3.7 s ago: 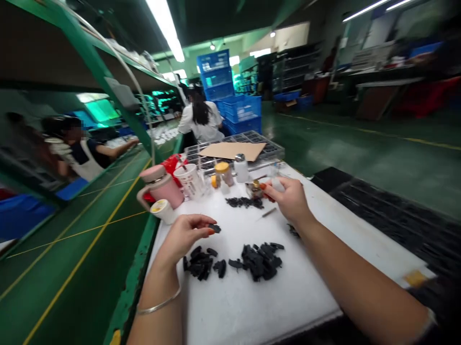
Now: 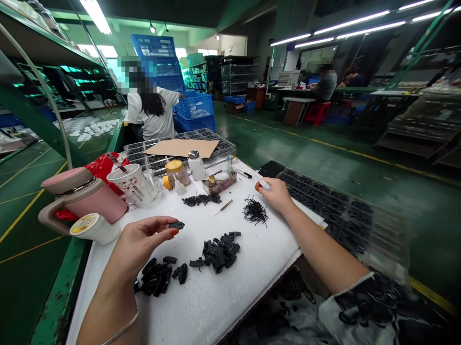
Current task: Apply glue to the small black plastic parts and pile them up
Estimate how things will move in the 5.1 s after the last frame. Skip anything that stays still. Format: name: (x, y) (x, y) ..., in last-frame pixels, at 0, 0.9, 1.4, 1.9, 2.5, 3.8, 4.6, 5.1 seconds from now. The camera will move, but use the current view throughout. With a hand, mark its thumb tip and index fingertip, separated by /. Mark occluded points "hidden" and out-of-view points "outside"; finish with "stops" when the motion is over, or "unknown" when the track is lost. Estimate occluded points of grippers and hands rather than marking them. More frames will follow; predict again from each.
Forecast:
small white glue bottle: (264, 184) (245, 164) (251, 167) (253, 167) (256, 166) (209, 205) (202, 219) (208, 207)
black plastic part: (177, 225) (172, 223) (180, 225) (180, 225) (182, 223) (185, 215) (188, 217) (190, 221)
left hand: (179, 228)/(176, 221) (173, 227)/(172, 220) (179, 227)/(179, 221) (181, 226)/(180, 221) (180, 224)/(181, 221) (191, 220)/(188, 211) (196, 224)/(187, 220) (196, 225)/(189, 220)
right hand: (258, 188)/(256, 188) (241, 165)/(244, 163) (244, 172)/(246, 168) unknown

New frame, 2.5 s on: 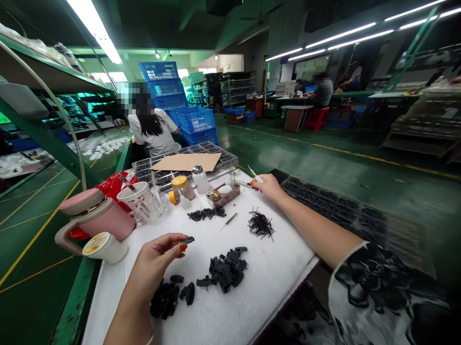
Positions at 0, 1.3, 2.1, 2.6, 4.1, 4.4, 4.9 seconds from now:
small white glue bottle: (258, 178) (214, 222) (207, 237) (213, 224) (213, 207) (215, 207) (219, 211)
black plastic part: (188, 241) (191, 233) (194, 235) (195, 239) (188, 232) stops
left hand: (186, 242)/(187, 239) (197, 238)/(194, 229) (202, 242)/(193, 238) (202, 243)/(195, 238) (192, 235)/(189, 230) stops
right hand: (249, 183)/(250, 181) (203, 225)/(201, 225) (206, 234)/(203, 235) (200, 236)/(203, 238) (209, 208)/(204, 199) (209, 210)/(214, 202) (208, 219)/(213, 211)

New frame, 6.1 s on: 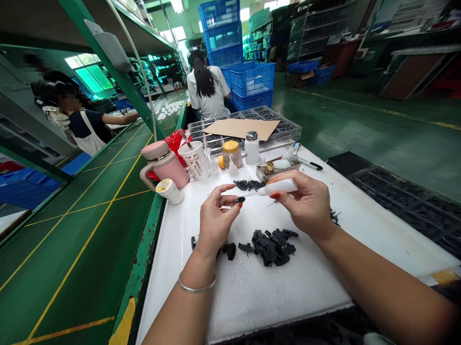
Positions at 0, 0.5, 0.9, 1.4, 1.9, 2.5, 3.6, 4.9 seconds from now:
small white glue bottle: (279, 187) (280, 187) (280, 188) (280, 188) (280, 189) (291, 176) (280, 191) (284, 186)
black plastic part: (240, 199) (240, 200) (240, 200) (240, 200) (241, 200) (240, 199) (259, 196) (263, 190)
left hand: (243, 203)/(236, 187) (243, 203)/(236, 186) (242, 203)/(236, 187) (242, 204)/(236, 187) (243, 203)/(236, 187) (242, 203)/(236, 186) (243, 238)/(244, 234) (233, 250)/(236, 243)
right hand: (268, 191)/(270, 186) (269, 192)/(271, 188) (269, 192)/(271, 188) (268, 192)/(271, 188) (268, 192)/(271, 188) (280, 178)/(283, 174) (259, 193)/(269, 202) (264, 187)/(274, 196)

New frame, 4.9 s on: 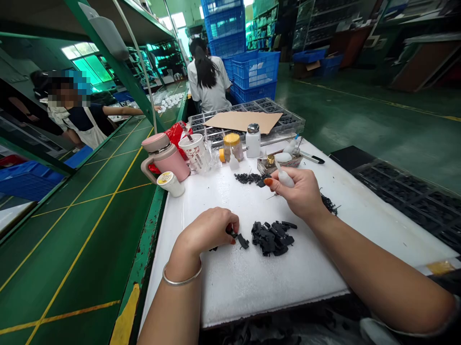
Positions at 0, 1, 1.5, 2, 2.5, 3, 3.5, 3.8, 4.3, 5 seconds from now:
small white glue bottle: (285, 178) (297, 166) (288, 178) (280, 184) (273, 187) (271, 190) (271, 192) (271, 193) (271, 200) (271, 204)
black plastic part: (263, 182) (274, 172) (264, 185) (262, 197) (259, 201) (255, 205) (254, 206) (253, 207) (255, 217) (256, 222)
tiny black plastic insert: hidden hidden (252, 186) (244, 198) (243, 197) (248, 201) (248, 201) (248, 201) (248, 215) (248, 221)
left hand: (232, 241)/(236, 234) (257, 182)/(257, 185) (252, 183)/(245, 186) (246, 195)/(242, 197) (245, 196)/(241, 197) (246, 198)/(242, 198) (248, 199)/(243, 199) (249, 199)/(244, 199) (250, 213)/(250, 202) (249, 219)/(259, 200)
right hand: (264, 179)/(274, 188) (279, 165)/(283, 173) (267, 182)/(273, 192) (262, 190)/(271, 203) (261, 195)/(269, 204) (255, 200)/(264, 211) (253, 201)/(263, 211) (253, 203)/(263, 212) (256, 217)/(267, 221) (257, 219)/(270, 226)

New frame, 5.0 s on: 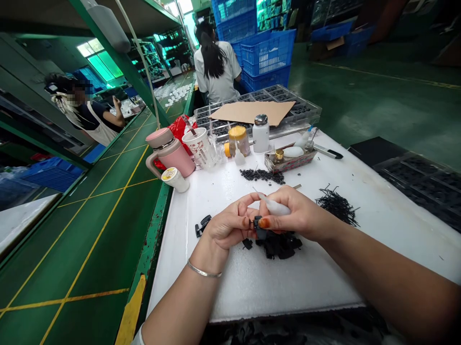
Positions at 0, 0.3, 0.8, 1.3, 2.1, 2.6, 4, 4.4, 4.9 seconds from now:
small white glue bottle: (275, 207) (278, 211) (277, 206) (278, 193) (281, 189) (278, 193) (274, 202) (268, 204) (270, 209)
black plastic part: (258, 225) (258, 222) (259, 222) (257, 202) (261, 204) (257, 207) (260, 224) (256, 222) (255, 228)
tiny black plastic insert: (251, 223) (252, 219) (251, 220) (251, 200) (246, 199) (250, 201) (255, 217) (250, 217) (249, 223)
left hand: (251, 222)/(264, 200) (253, 217)/(262, 196) (258, 219)/(265, 199) (252, 198)/(249, 197) (248, 198)/(245, 192) (249, 199)/(248, 199) (254, 218)/(260, 204) (252, 217)/(252, 202) (252, 225)/(249, 208)
right hand: (258, 224)/(273, 232) (259, 221)/(274, 232) (259, 221)/(263, 228) (254, 202)/(268, 209) (261, 202)/(272, 209) (258, 206)/(269, 212) (262, 221)/(274, 223) (259, 219)/(268, 221) (255, 226)/(267, 227)

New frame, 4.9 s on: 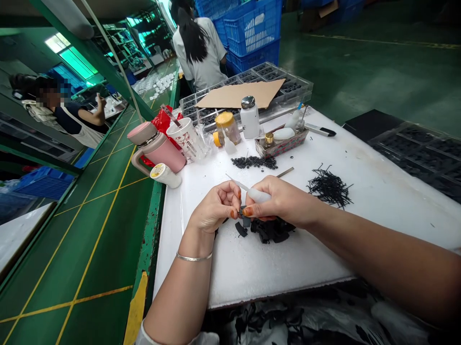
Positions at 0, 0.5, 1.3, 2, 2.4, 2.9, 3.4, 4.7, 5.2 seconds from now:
small white glue bottle: (257, 196) (262, 186) (267, 180) (268, 184) (266, 180) (265, 180) (265, 184) (262, 194) (262, 192)
black plastic part: (244, 217) (243, 206) (248, 200) (247, 199) (247, 197) (245, 198) (246, 203) (245, 209) (245, 209)
tiny black plastic insert: (238, 213) (238, 200) (241, 195) (240, 194) (240, 193) (240, 192) (241, 198) (240, 206) (240, 208)
left hand: (240, 214)/(239, 197) (237, 201)/(234, 199) (235, 196)/(237, 197) (237, 189)/(240, 192) (239, 189)/(238, 189) (239, 190)/(237, 190) (241, 197)/(237, 197) (243, 204)/(240, 193) (242, 207)/(235, 205)
right hand: (243, 215)/(255, 215) (244, 204)/(255, 206) (245, 198)/(260, 201) (246, 197)/(262, 203) (245, 195)/(259, 202) (244, 194)/(259, 200) (243, 203)/(258, 206) (246, 209)/(259, 213) (247, 213)/(258, 212)

